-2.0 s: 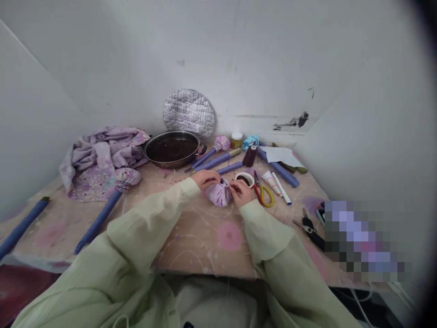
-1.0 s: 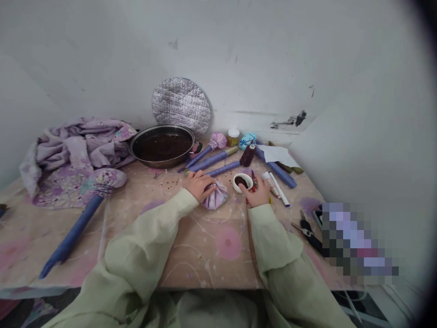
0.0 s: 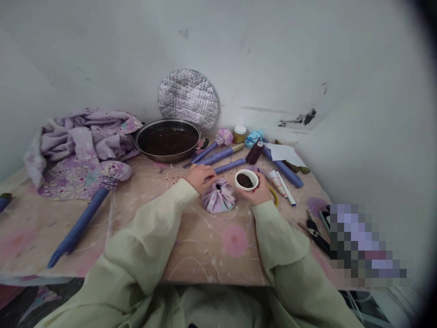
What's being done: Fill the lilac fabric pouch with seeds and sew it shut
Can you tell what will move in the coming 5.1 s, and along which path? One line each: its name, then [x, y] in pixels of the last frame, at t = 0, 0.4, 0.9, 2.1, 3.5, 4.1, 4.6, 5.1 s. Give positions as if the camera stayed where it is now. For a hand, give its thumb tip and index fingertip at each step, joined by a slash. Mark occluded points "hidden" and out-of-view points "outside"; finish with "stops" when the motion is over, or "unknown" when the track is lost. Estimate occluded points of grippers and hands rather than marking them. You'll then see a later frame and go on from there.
small white cup of seeds: [247, 181] [237, 176] [232, 177] [230, 180] [234, 179] [234, 179] [231, 183] [232, 183]
left hand: [217, 180]/[213, 182] [219, 185]/[210, 190] [216, 188]/[212, 192] [213, 184]/[212, 189] [213, 180]/[215, 178] [214, 187]/[217, 186] [213, 183]/[221, 182] [213, 185]/[220, 186]
right hand: [237, 189]/[251, 174] [232, 187]/[240, 167] [227, 189]/[232, 167] [227, 193]/[226, 169] [230, 193]/[233, 168] [229, 194]/[233, 169] [226, 197]/[230, 173] [226, 196]/[229, 172]

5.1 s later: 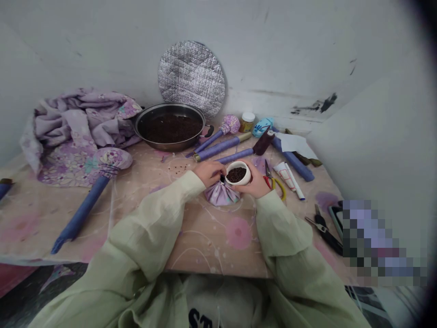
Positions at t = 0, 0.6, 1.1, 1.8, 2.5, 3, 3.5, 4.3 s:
left hand: [218, 176]/[225, 177] [230, 180]/[225, 173] [226, 173]/[223, 173] [215, 181]/[220, 181] [215, 174]/[219, 177] stops

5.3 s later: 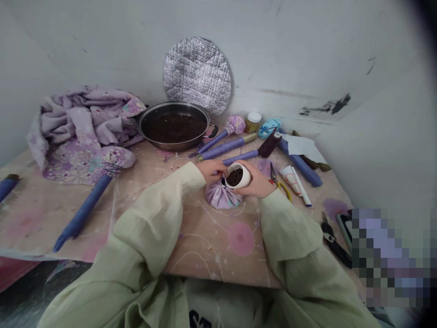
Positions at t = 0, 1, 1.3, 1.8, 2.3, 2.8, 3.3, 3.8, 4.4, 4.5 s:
small white cup of seeds: [238, 176] [239, 176] [238, 176] [242, 174] [245, 172] [255, 175] [255, 180] [258, 179] stops
left hand: [220, 175]/[227, 178] [221, 176]/[228, 179] [221, 175]/[229, 177] [219, 174]/[225, 177] [218, 175]/[223, 181] [225, 171]/[218, 173] [223, 177]/[224, 176] [220, 185]/[222, 176] [222, 181]/[225, 175] [222, 181]/[226, 177]
right hand: [234, 191]/[233, 164] [234, 190]/[233, 165] [235, 191]/[232, 165] [238, 190]/[238, 163] [239, 187]/[242, 160] [247, 187]/[257, 164] [246, 192]/[257, 168] [249, 191]/[260, 169] stops

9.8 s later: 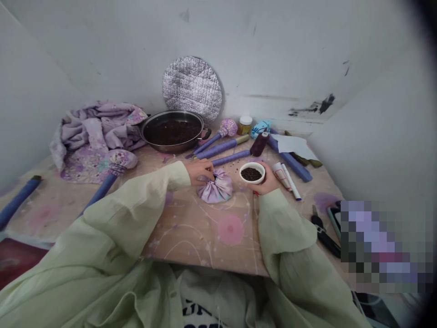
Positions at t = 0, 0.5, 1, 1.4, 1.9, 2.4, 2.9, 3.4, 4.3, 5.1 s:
lilac fabric pouch: [216, 187] [217, 187] [217, 187] [216, 186] [216, 187] [217, 188] [217, 189] [217, 188] [209, 190] [209, 201]
left hand: [206, 184]/[212, 182] [211, 184]/[212, 179] [214, 180]/[208, 179] [210, 178]/[209, 180] [211, 177]/[211, 173] [212, 177]/[216, 175] [211, 178]/[215, 176] [212, 179]/[215, 174] [207, 173]/[209, 174] [207, 189]/[209, 182]
right hand: [243, 184]/[255, 164] [243, 184]/[254, 164] [242, 185]/[253, 165] [243, 184]/[254, 165] [243, 185]/[253, 165] [242, 184]/[253, 165] [239, 186]/[250, 170] [249, 178]/[264, 160] [215, 178]/[212, 177] [212, 185]/[213, 183]

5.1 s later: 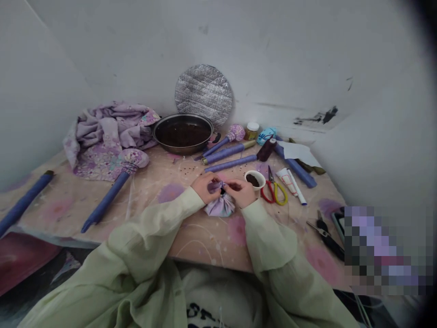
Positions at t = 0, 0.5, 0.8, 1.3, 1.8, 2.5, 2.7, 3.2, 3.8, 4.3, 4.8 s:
left hand: [219, 190]/[220, 183] [219, 195]/[224, 183] [214, 194]/[218, 185] [221, 190]/[221, 185] [220, 185]/[221, 182] [218, 184]/[220, 182] [218, 184]/[222, 182] [217, 179]/[219, 180] [219, 183]/[220, 183] [218, 182]/[218, 182] [214, 182]/[217, 180]

